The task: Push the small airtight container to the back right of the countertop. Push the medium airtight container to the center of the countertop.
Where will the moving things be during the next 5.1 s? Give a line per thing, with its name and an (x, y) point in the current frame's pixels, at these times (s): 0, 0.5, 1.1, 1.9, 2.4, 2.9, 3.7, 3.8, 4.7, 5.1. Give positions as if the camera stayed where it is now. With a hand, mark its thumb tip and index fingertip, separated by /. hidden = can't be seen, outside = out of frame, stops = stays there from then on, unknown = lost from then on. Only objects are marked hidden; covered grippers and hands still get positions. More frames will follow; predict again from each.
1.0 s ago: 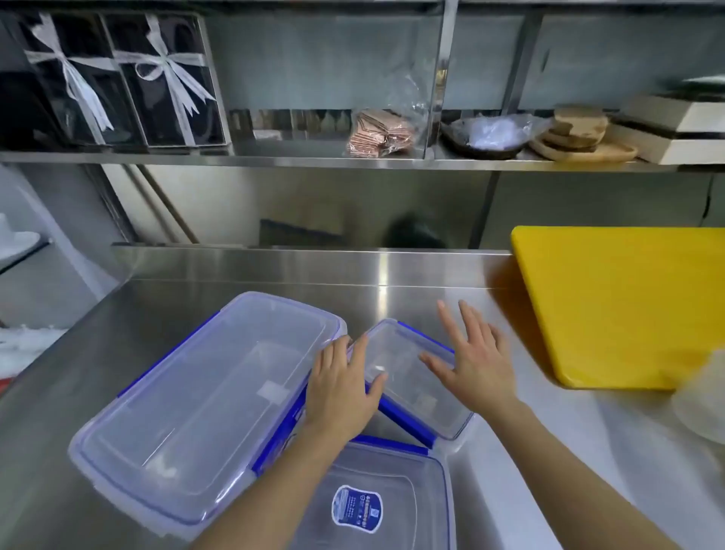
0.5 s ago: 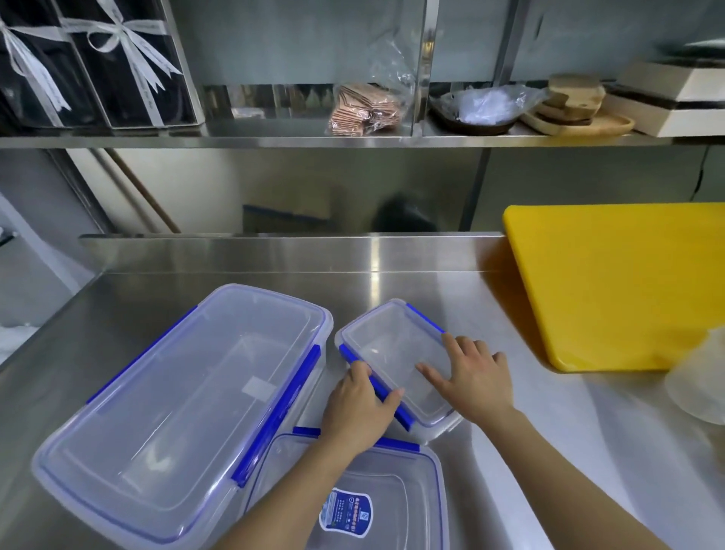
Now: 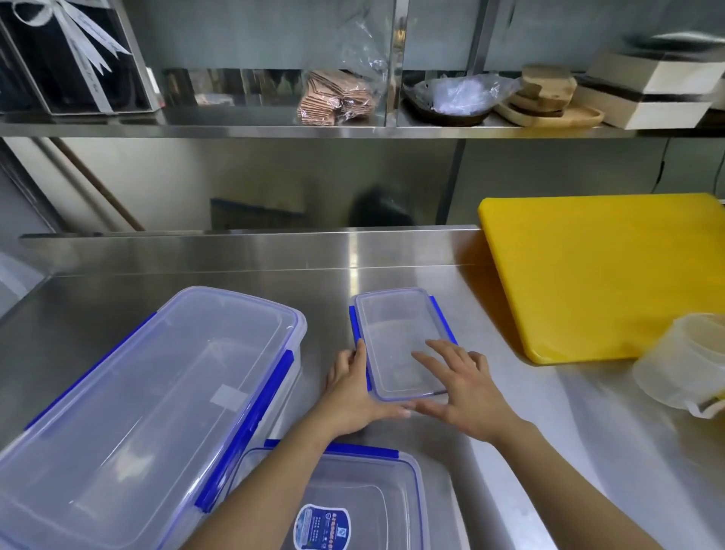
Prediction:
small clear container with blue clips: (402, 344) (428, 300) (435, 279) stops
medium clear container with blue label: (328, 513) (328, 513) (328, 513) (338, 503) (363, 492) (388, 425) (348, 344) (341, 331) (325, 283) (323, 288)
left hand: (414, 411)/(371, 333) (408, 355)/(405, 336) (422, 336)/(411, 294) outside/(358, 446) outside/(377, 474) (402, 538)/(352, 428) (337, 403)/(314, 354) (333, 382)/(309, 339) (316, 322)/(298, 286) (247, 297)/(229, 281)
right hand: (407, 397)/(411, 347) (432, 339)/(441, 306) (437, 310)/(450, 283) (334, 479)/(332, 456) (371, 475)/(382, 449) (398, 504)/(414, 402) (360, 402)/(365, 339) (355, 381)/(361, 328) (330, 318)/(344, 283) (289, 309)/(306, 287)

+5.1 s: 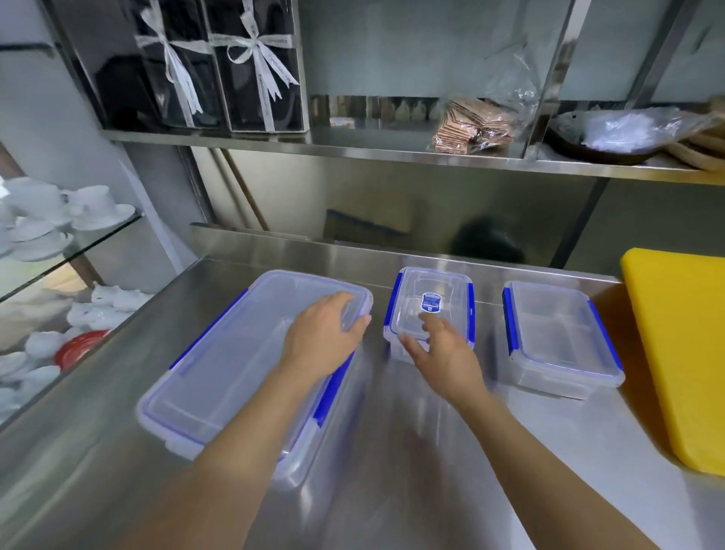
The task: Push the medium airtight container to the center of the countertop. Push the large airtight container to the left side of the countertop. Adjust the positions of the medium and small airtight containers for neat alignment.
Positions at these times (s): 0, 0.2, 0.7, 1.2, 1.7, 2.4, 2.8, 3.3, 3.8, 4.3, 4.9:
medium clear container with blue label: (431, 312) (431, 312) (431, 312) (431, 312) (431, 312) (431, 312) (431, 312) (431, 312) (431, 312) (418, 309) (394, 304)
large clear container with blue clips: (258, 365) (258, 365) (281, 363) (271, 361) (288, 330) (297, 306) (287, 305) (259, 298) (233, 302) stops
left hand: (366, 311)/(350, 292) (296, 315)/(275, 293) (208, 364)/(196, 346) (203, 425)/(215, 336) (211, 406)/(237, 336) (237, 329)/(240, 289) (216, 313)/(211, 299) (185, 304)/(185, 295) (361, 285)/(363, 282) (398, 328)/(388, 304) (373, 322)/(367, 304)
right hand: (401, 331)/(418, 312) (347, 346)/(374, 332) (277, 386)/(317, 355) (230, 427)/(284, 354) (265, 409)/(286, 348) (283, 331)/(330, 297) (289, 318)/(311, 312) (249, 303)/(283, 300) (410, 307)/(442, 306) (424, 328)/(454, 328) (398, 321)/(432, 324)

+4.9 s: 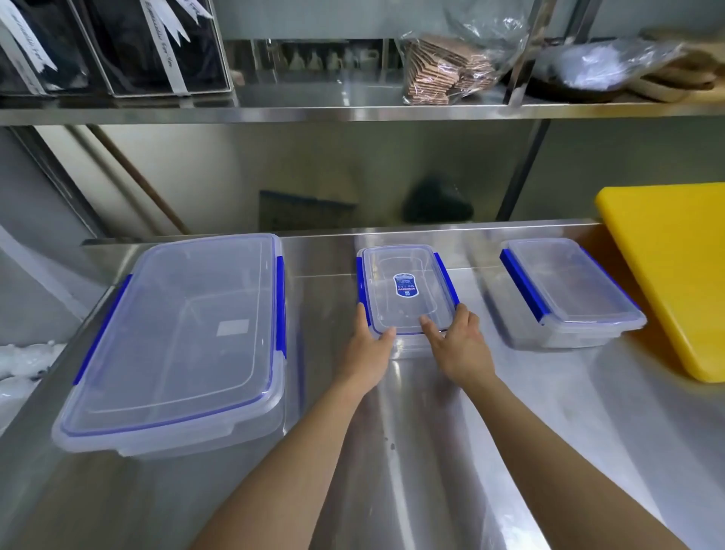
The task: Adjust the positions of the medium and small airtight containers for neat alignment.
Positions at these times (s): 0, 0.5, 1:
left hand: (395, 325)/(376, 303) (443, 305)/(416, 277) (563, 306)/(513, 293)
right hand: (422, 316)/(452, 308) (517, 303)/(533, 289) (608, 305)/(642, 292)

